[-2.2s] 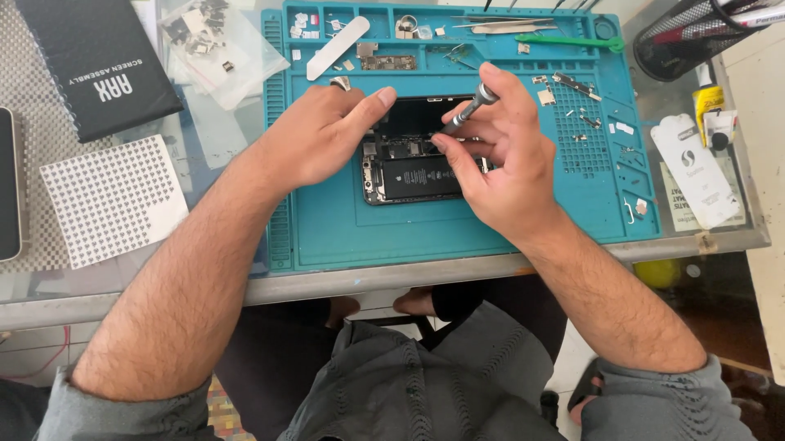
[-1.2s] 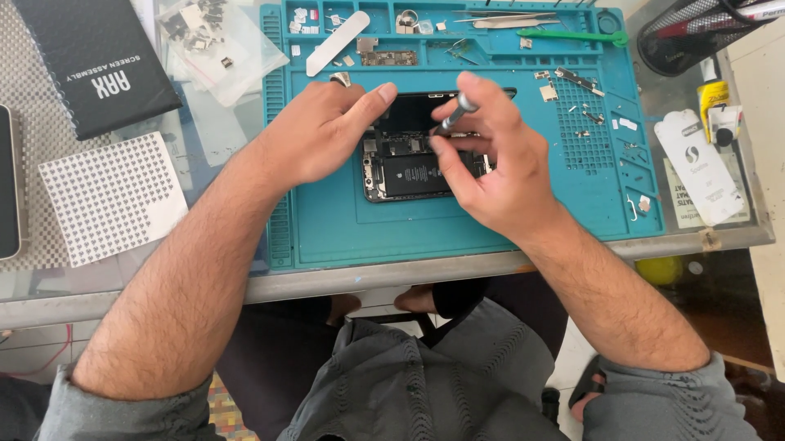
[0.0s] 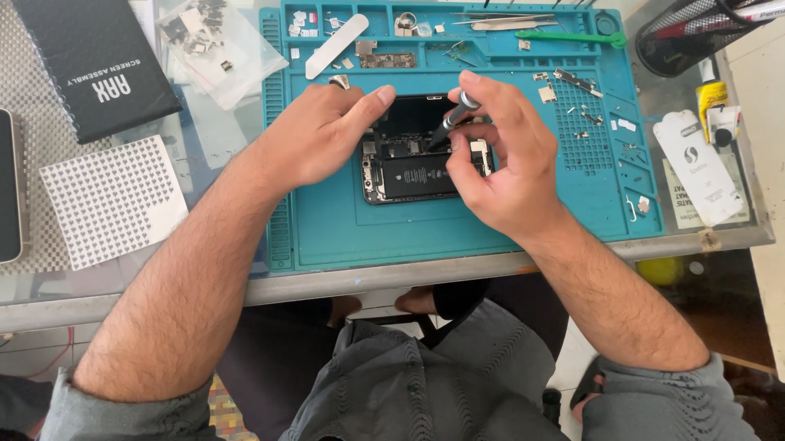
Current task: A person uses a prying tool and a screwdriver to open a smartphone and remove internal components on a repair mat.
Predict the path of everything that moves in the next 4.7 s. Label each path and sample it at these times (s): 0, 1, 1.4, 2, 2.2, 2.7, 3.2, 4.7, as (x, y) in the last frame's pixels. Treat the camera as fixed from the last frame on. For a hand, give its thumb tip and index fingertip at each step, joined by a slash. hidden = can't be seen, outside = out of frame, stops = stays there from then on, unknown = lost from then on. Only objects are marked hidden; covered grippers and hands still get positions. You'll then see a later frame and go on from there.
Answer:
silver precision screwdriver: (453, 119) (625, 115) (671, 137) (678, 138) (685, 131) (503, 96) (462, 99) (451, 100)
right hand: (460, 135)/(464, 83) (577, 132)/(622, 86) (643, 142)/(656, 133) (655, 138)/(667, 131) (654, 136)/(670, 122) (477, 122)/(575, 32) (434, 126)/(479, 64) (430, 125)/(462, 67)

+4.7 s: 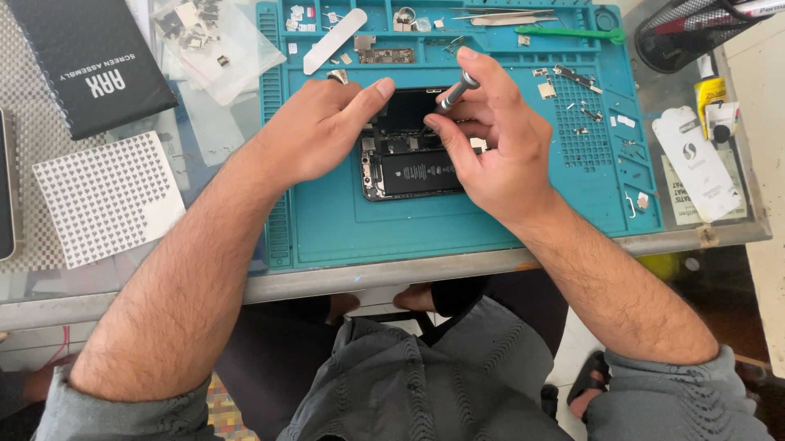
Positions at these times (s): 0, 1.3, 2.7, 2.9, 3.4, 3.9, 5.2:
silver precision screwdriver: (453, 96) (450, 101) (665, 126) (664, 129) (689, 122) (498, 82) (424, 99)
opened black smartphone: (422, 143) (421, 144) (438, 138) (437, 139) (434, 139) (424, 141) (407, 146)
right hand: (431, 121)/(464, 62) (427, 124)/(464, 65) (654, 132)/(650, 120) (658, 132)/(658, 121) (673, 131)/(674, 111) (472, 106)/(482, 72) (404, 134)/(434, 60)

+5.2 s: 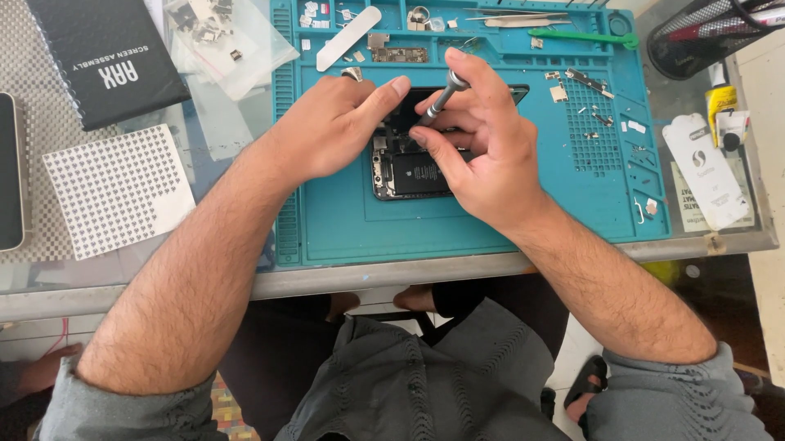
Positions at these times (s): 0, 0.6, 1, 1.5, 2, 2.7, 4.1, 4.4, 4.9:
silver precision screwdriver: (440, 100) (439, 103) (434, 104) (429, 116) (429, 114) (576, 99) (694, 105) (542, 80) (446, 84)
opened black smartphone: (421, 147) (421, 148) (419, 148) (415, 146) (433, 142) (443, 142) (445, 142) (442, 143) (427, 143)
right hand: (417, 135)/(453, 62) (416, 134)/(450, 63) (416, 137)/(446, 64) (426, 139)/(435, 81) (410, 145)/(440, 74) (526, 129)/(563, 81) (662, 114)/(672, 98) (512, 105)/(533, 53) (425, 116)/(468, 40)

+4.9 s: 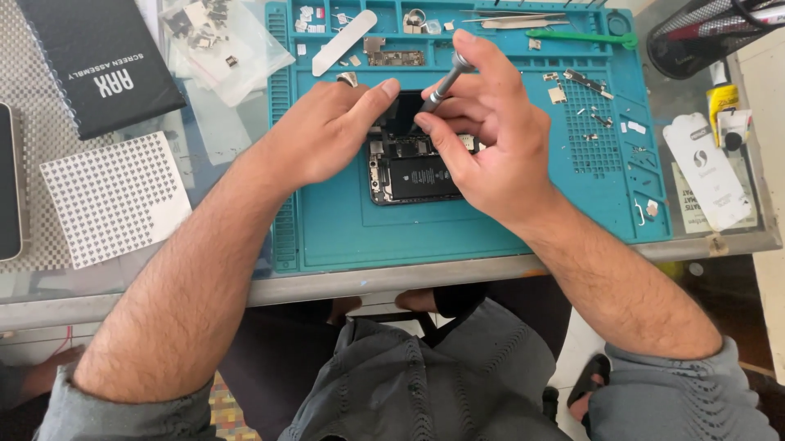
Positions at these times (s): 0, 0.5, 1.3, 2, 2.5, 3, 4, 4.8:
silver precision screwdriver: (442, 88) (445, 89) (425, 94) (415, 106) (415, 105) (415, 106) (687, 131) (685, 137)
opened black smartphone: (424, 147) (424, 148) (414, 149) (408, 147) (404, 147) (404, 150) (442, 144) (441, 145)
right hand: (422, 120)/(463, 44) (420, 118)/(467, 46) (403, 122)/(437, 58) (420, 127)/(423, 70) (411, 120)/(421, 71) (403, 131)/(426, 72) (661, 136)/(665, 124) (657, 144)/(664, 127)

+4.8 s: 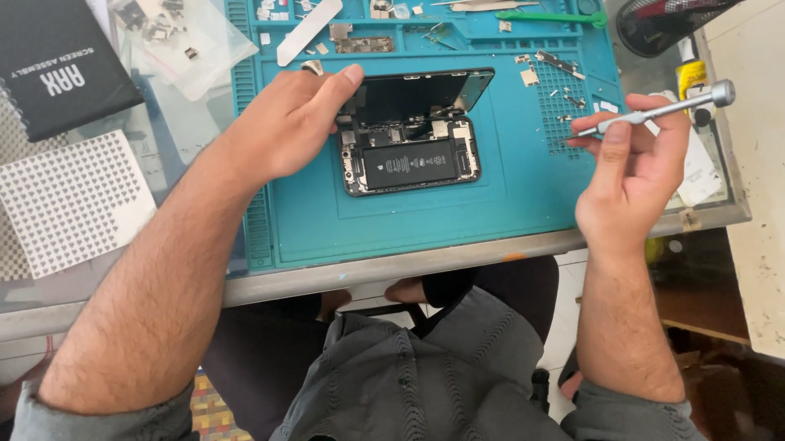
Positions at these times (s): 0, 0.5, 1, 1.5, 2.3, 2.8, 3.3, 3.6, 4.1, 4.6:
silver precision screwdriver: (650, 114) (407, 77) (362, 100) (360, 100) (355, 112) (355, 109) (359, 105) (361, 107) (433, 94) (658, 116)
opened black smartphone: (411, 134) (387, 139) (357, 153) (356, 153) (391, 137) (392, 137) (393, 138) (393, 138) (388, 137) (409, 134)
left hand: (354, 70)/(298, 114) (353, 71)/(302, 114) (346, 81)/(316, 108) (348, 77)/(309, 112) (343, 89)/(335, 118) (344, 85)/(319, 111) (344, 87)/(321, 109) (344, 88)/(326, 111) (354, 71)/(300, 109) (352, 71)/(296, 116)
right hand: (624, 123)/(631, 105) (382, 109)/(440, 2) (348, 133)/(360, 61) (348, 131)/(357, 61) (355, 136)/(345, 80) (364, 131)/(346, 69) (360, 131)/(351, 67) (349, 133)/(358, 68) (402, 132)/(468, 34) (613, 116)/(627, 93)

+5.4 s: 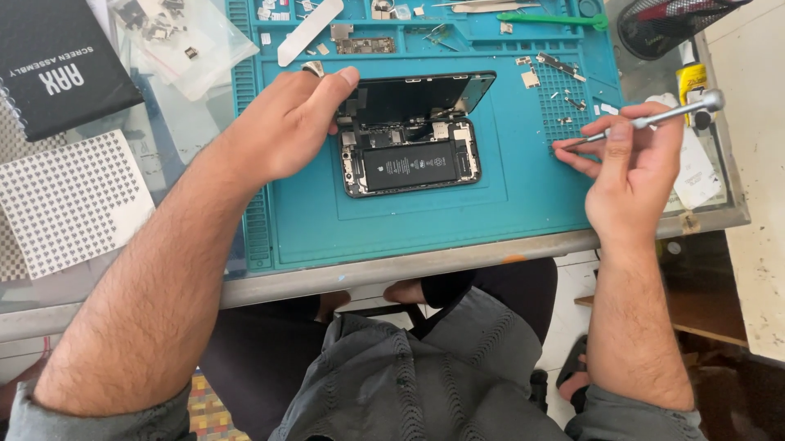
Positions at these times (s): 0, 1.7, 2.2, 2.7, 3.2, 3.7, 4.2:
silver precision screwdriver: (643, 121) (477, 12) stops
blue-capped screwdriver: hidden hidden hidden hidden (378, 78) (370, 91) (370, 94)
opened black smartphone: (411, 135) (406, 138) (403, 136) (404, 135) (378, 140) stops
left hand: (351, 72)/(295, 118) (351, 77)/(295, 118) (351, 75)/(293, 111) (353, 74)/(295, 113) (346, 85)/(321, 109) (346, 80)/(310, 108) (344, 84)/(320, 109)

